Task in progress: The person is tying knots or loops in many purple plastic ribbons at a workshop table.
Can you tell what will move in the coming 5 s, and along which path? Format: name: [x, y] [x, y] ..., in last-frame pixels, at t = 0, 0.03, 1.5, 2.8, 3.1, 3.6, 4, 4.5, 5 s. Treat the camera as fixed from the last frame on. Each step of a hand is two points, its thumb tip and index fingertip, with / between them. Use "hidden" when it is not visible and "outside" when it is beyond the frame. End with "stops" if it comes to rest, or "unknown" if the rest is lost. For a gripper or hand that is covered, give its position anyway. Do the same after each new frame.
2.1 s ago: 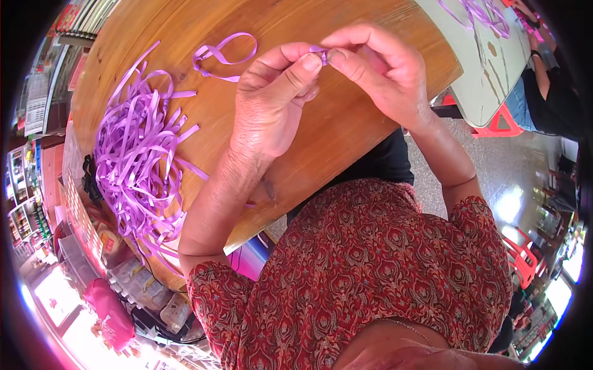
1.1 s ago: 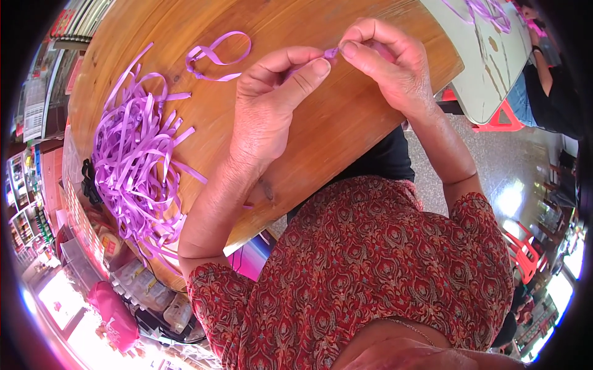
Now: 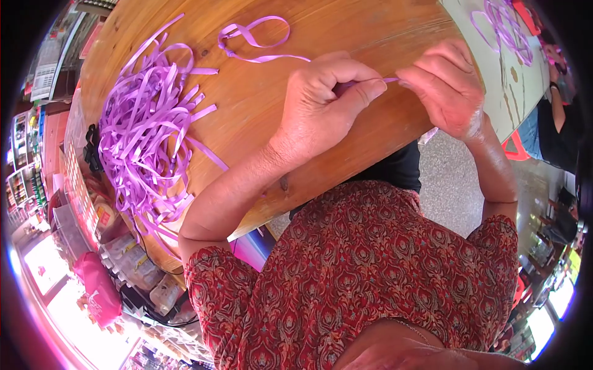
purple ribbon with clasp ends: [269, 58] [270, 57] [276, 37] [340, 27] [348, 65] [340, 101] [335, 107] [319, 102] [286, 105]
left hand: [374, 87]/[374, 87] [374, 87]/[374, 85] [257, 48]/[260, 37] [87, 151]/[86, 137] [146, 78]/[137, 59] [254, 76]/[256, 50] [276, 85]/[275, 50] [295, 77]/[293, 49] [243, 21]/[249, 3]
right hand: [414, 88]/[410, 73] [413, 85]/[411, 70] [295, 46]/[297, 31] [498, 44]/[497, 34] [486, 47]/[485, 32] [430, 61]/[415, 27] [392, 74]/[375, 44] [380, 67]/[363, 47] [318, 23]/outside

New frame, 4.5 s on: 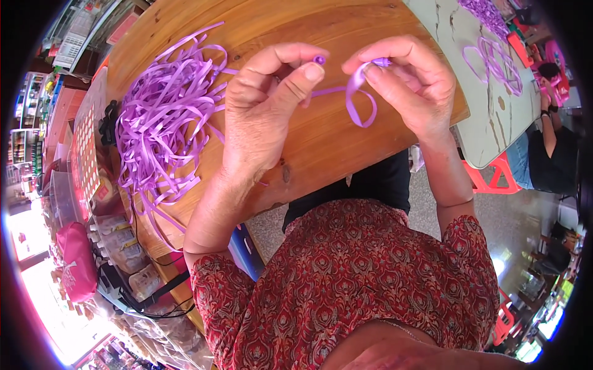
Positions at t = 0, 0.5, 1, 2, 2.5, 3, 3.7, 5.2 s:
purple ribbon with clasp ends: [329, 91] [308, 86] [294, 86] [299, 93] [303, 90] [307, 88] [308, 81] [308, 73]
left hand: [316, 71]/[316, 54] [292, 28]/[297, 19] [266, 23]/[266, 13] [295, 37]/[289, 23] [285, 32]/[285, 19] [277, 30]/[281, 10] [279, 32]/[278, 19] [289, 42]/[293, 30]
right hand: [372, 72]/[361, 56] [335, 39]/[314, 1] [305, 15]/outside [310, 37]/outside [303, 29]/outside [307, 20]/[297, 3] [314, 25]/[304, 4] [315, 31]/[308, 11]

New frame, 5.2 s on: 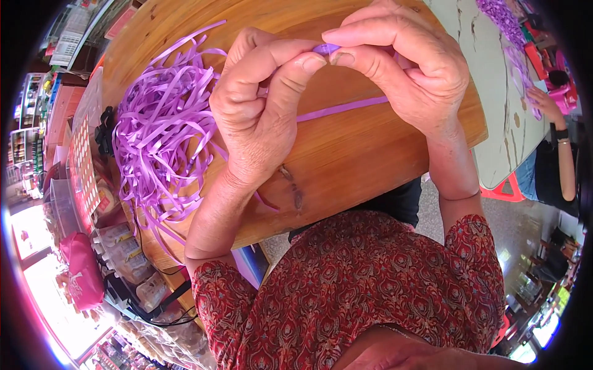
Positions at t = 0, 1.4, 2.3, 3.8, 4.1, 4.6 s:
purple ribbon with clasp ends: [335, 109] [343, 100] [346, 97] [358, 95] [350, 93] [342, 91]
left hand: [311, 62]/[317, 48] [327, 72]/[326, 53] [332, 78]/[325, 56] [315, 95]/[321, 73] [329, 62]/[326, 50] [326, 63]/[322, 53]
right hand: [348, 55]/[342, 28] [358, 65]/[347, 31] [358, 61]/[358, 42] [368, 71]/[362, 56] [358, 55]/[351, 36] [347, 60]/[335, 39]

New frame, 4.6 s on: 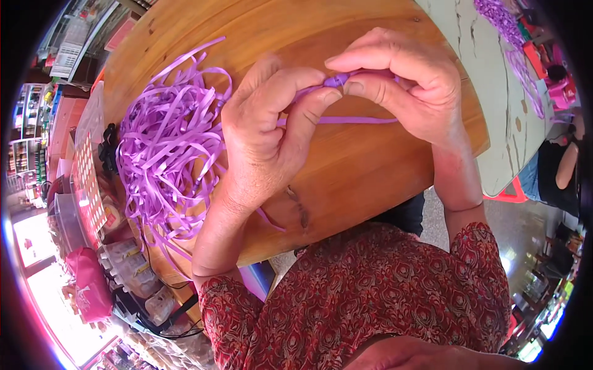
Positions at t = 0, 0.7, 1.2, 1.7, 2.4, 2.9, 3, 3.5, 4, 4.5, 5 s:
purple ribbon with clasp ends: [345, 119] [334, 120] [337, 121] [323, 121] [328, 118] [344, 124] [345, 124] [342, 122] [352, 118] stops
left hand: [328, 90]/[324, 81] [317, 86]/[319, 93] [315, 94]/[317, 101] [311, 96]/[305, 103] [312, 96]/[306, 101] [334, 98]/[327, 90] [335, 101]/[326, 91] [337, 108]/[329, 93] [352, 133]/[343, 111] [354, 147]/[353, 128] [350, 119]/[343, 106]
right hand: [350, 86]/[337, 67] [337, 86]/[332, 74] [335, 100]/[324, 76] [332, 108]/[344, 97] [337, 113]/[340, 94] [347, 101]/[333, 72] [349, 101]/[338, 73] [357, 108]/[350, 74] [359, 126]/[362, 102] [367, 146]/[371, 131] [379, 134]/[364, 126]

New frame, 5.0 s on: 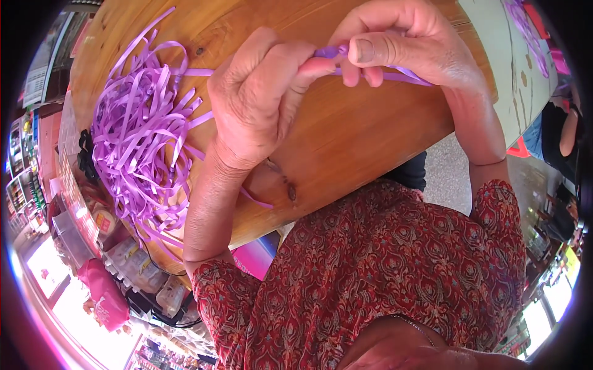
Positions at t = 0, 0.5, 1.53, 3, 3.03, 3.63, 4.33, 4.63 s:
purple ribbon with clasp ends: [334, 72] [330, 72] [326, 65] [274, 18] [275, 18] outside outside outside
left hand: [329, 69]/[317, 53] [287, 39]/[304, 45] [252, 40]/[261, 40] [277, 47]/[285, 50] [275, 48]/[281, 49] [177, 46]/[175, 34] [172, 46]/[171, 37] [185, 32]/[187, 24]
right hand: [371, 88]/[347, 78] [357, 31]/[348, 39] outside [297, 71]/[291, 43] [299, 64]/[295, 38] outside outside outside

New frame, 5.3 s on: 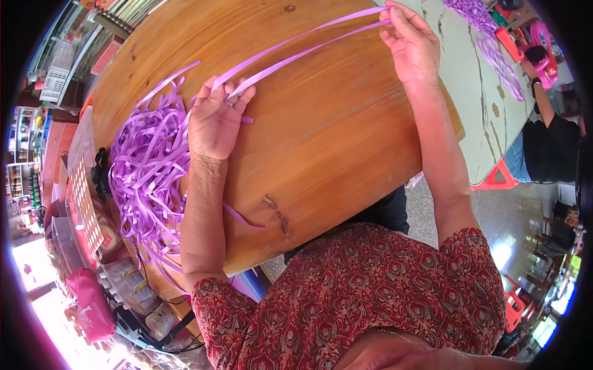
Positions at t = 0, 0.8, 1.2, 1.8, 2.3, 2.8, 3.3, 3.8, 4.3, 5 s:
purple ribbon with clasp ends: [301, 44] [297, 45] [297, 43] [307, 53] [280, 55] [271, 64] [276, 53] [267, 69] [270, 53] [279, 53]
left hand: [216, 86]/[221, 82] [187, 89]/[199, 102] [194, 88]/[204, 78] [219, 82]/[224, 82] [184, 82]/[191, 78] [163, 88]/[167, 67] [186, 84]/[183, 82] [162, 86]/[174, 87] [150, 93]/[171, 135] [166, 87]/[185, 122]
right hand: [399, 11]/[394, 6] [401, 12]/[395, 7] [397, 12]/[392, 10] [403, 10]/[397, 5] [389, 13]/[380, 8] [384, 16]/[370, 10] [402, 12]/[392, 3] [383, 15]/[373, 11] [396, 11]/[386, 6] [401, 9]/[394, 2]

